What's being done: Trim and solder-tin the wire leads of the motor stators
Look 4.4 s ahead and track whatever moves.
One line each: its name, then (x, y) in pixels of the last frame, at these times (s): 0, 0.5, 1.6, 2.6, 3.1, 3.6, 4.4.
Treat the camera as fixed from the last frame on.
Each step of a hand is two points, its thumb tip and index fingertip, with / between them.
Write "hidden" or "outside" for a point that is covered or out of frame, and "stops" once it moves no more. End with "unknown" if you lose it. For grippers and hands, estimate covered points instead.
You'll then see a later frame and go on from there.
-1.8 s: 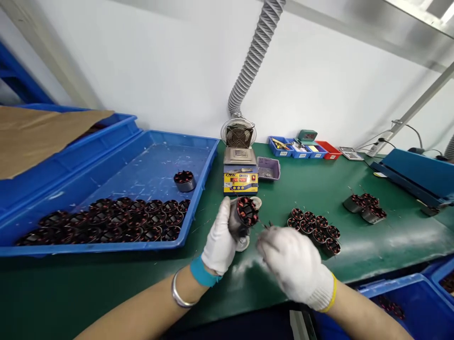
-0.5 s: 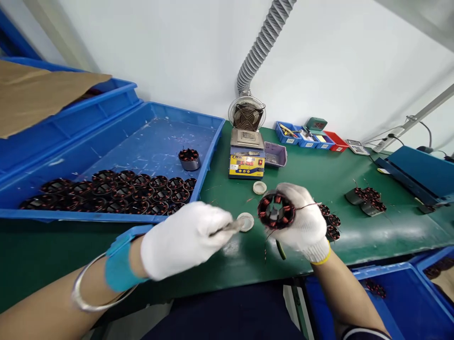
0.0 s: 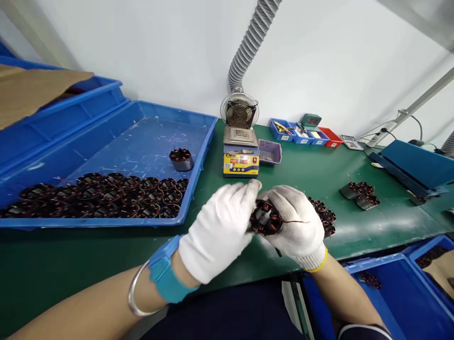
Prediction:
copper-wound motor stator: (265, 217) (282, 206) (284, 204) (265, 204) (265, 206) (260, 217) (256, 215)
left hand: (255, 224)/(262, 182) (186, 197)/(206, 214) (228, 222)/(223, 201) (247, 230)/(240, 194) (248, 229)/(236, 191) (247, 226)/(234, 190) unknown
right hand: (263, 222)/(262, 194) (277, 215)/(283, 183) (279, 210)/(288, 184) (269, 206)/(264, 192) (269, 208)/(264, 194) (266, 212)/(260, 207) (264, 211)/(265, 209)

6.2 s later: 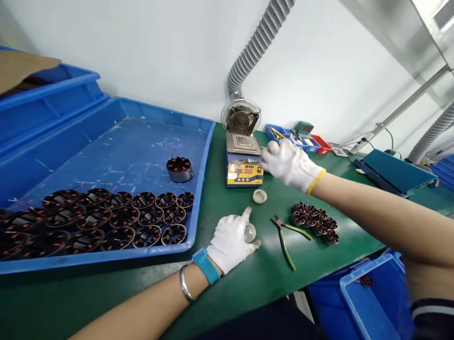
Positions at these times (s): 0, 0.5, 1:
copper-wound motor stator: (268, 159) (246, 125) (266, 116)
left hand: (258, 242)/(249, 209) (259, 230)/(247, 203) (258, 229)/(247, 204)
right hand: (267, 162)/(266, 166) (245, 135)/(247, 139) (265, 123)/(267, 107)

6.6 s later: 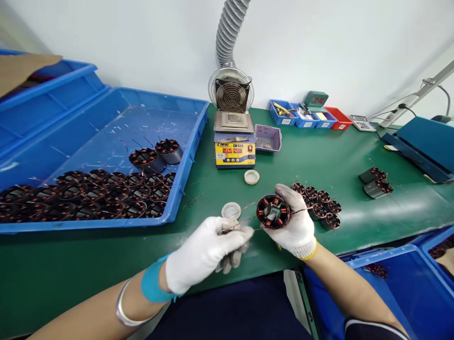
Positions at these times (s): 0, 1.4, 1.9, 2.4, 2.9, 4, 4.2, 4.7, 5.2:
copper-wound motor stator: (273, 212) (255, 204) (238, 201) (231, 206) (241, 200) (248, 129) (237, 99) (229, 97) (222, 95)
left hand: (259, 232)/(241, 250) (238, 226)/(224, 185) (230, 215)/(224, 184) (232, 217)/(226, 187) (229, 214)/(222, 183) (237, 222)/(229, 188) (231, 213)/(223, 183) (227, 210)/(224, 183) (227, 211)/(224, 183)
right hand: (262, 220)/(276, 188) (265, 211)/(264, 187) (258, 209)/(246, 189) (252, 204)/(247, 200) (264, 218)/(273, 185) (269, 118)/(258, 125) (248, 88)/(243, 94) unknown

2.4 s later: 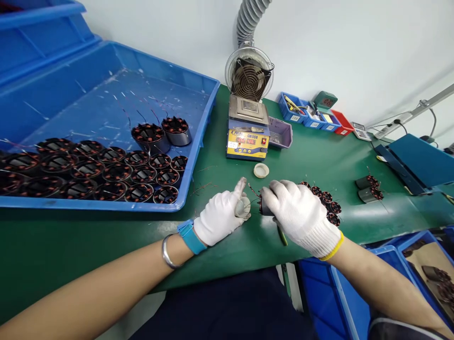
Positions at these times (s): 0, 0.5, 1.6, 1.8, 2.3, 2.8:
copper-wound motor stator: (268, 202) (289, 198) (286, 124) (267, 88) (261, 84) (254, 79)
right hand: (275, 200)/(267, 195) (290, 216)/(296, 184) (301, 115)/(286, 119) (278, 77)/(270, 82) unknown

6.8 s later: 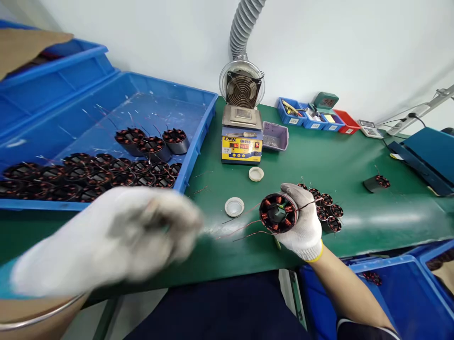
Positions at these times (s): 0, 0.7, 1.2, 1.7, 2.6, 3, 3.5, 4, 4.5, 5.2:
copper-wound motor stator: (278, 213) (266, 199) (258, 197) (245, 196) (233, 204) (244, 203) (248, 206) (250, 203) (236, 215) (223, 202)
left hand: (182, 224)/(197, 205) (229, 232)/(218, 179) (243, 214)/(239, 193) (234, 214)/(233, 185) (232, 213)/(235, 196) (233, 214)/(233, 197) (232, 212)/(232, 195) (233, 213)/(231, 195) (235, 213)/(233, 194) (238, 218)/(237, 199)
right hand: (268, 218)/(285, 190) (270, 205)/(280, 182) (269, 204)/(278, 182) (267, 208)/(264, 184) (267, 214)/(259, 192) (268, 216)/(263, 191) (265, 218)/(261, 194) (266, 216)/(264, 194) (280, 212)/(259, 215) (275, 210)/(256, 213)

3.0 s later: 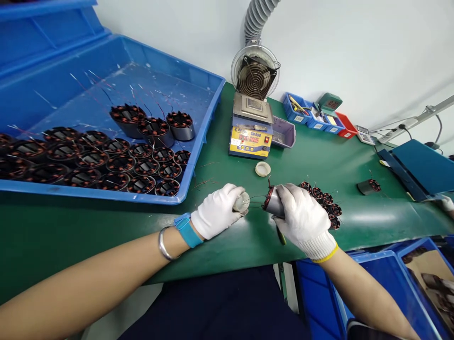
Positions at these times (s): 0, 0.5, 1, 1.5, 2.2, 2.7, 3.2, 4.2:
copper-wound motor stator: (275, 201) (274, 204) (276, 203) (280, 215) (279, 208) (275, 89) (284, 74) (279, 75)
left hand: (242, 208)/(242, 191) (240, 206)/(241, 189) (241, 208)/(240, 189) (244, 208)/(244, 189) (247, 212)/(247, 194) (248, 205)/(242, 178) (243, 202)/(243, 178) (239, 183)/(226, 147)
right hand: (279, 212)/(277, 188) (276, 214)/(275, 191) (278, 213)/(280, 191) (296, 210)/(273, 212) (295, 208)/(271, 210) (283, 77)/(274, 84) (282, 64)/(293, 69) (280, 97)/(284, 48)

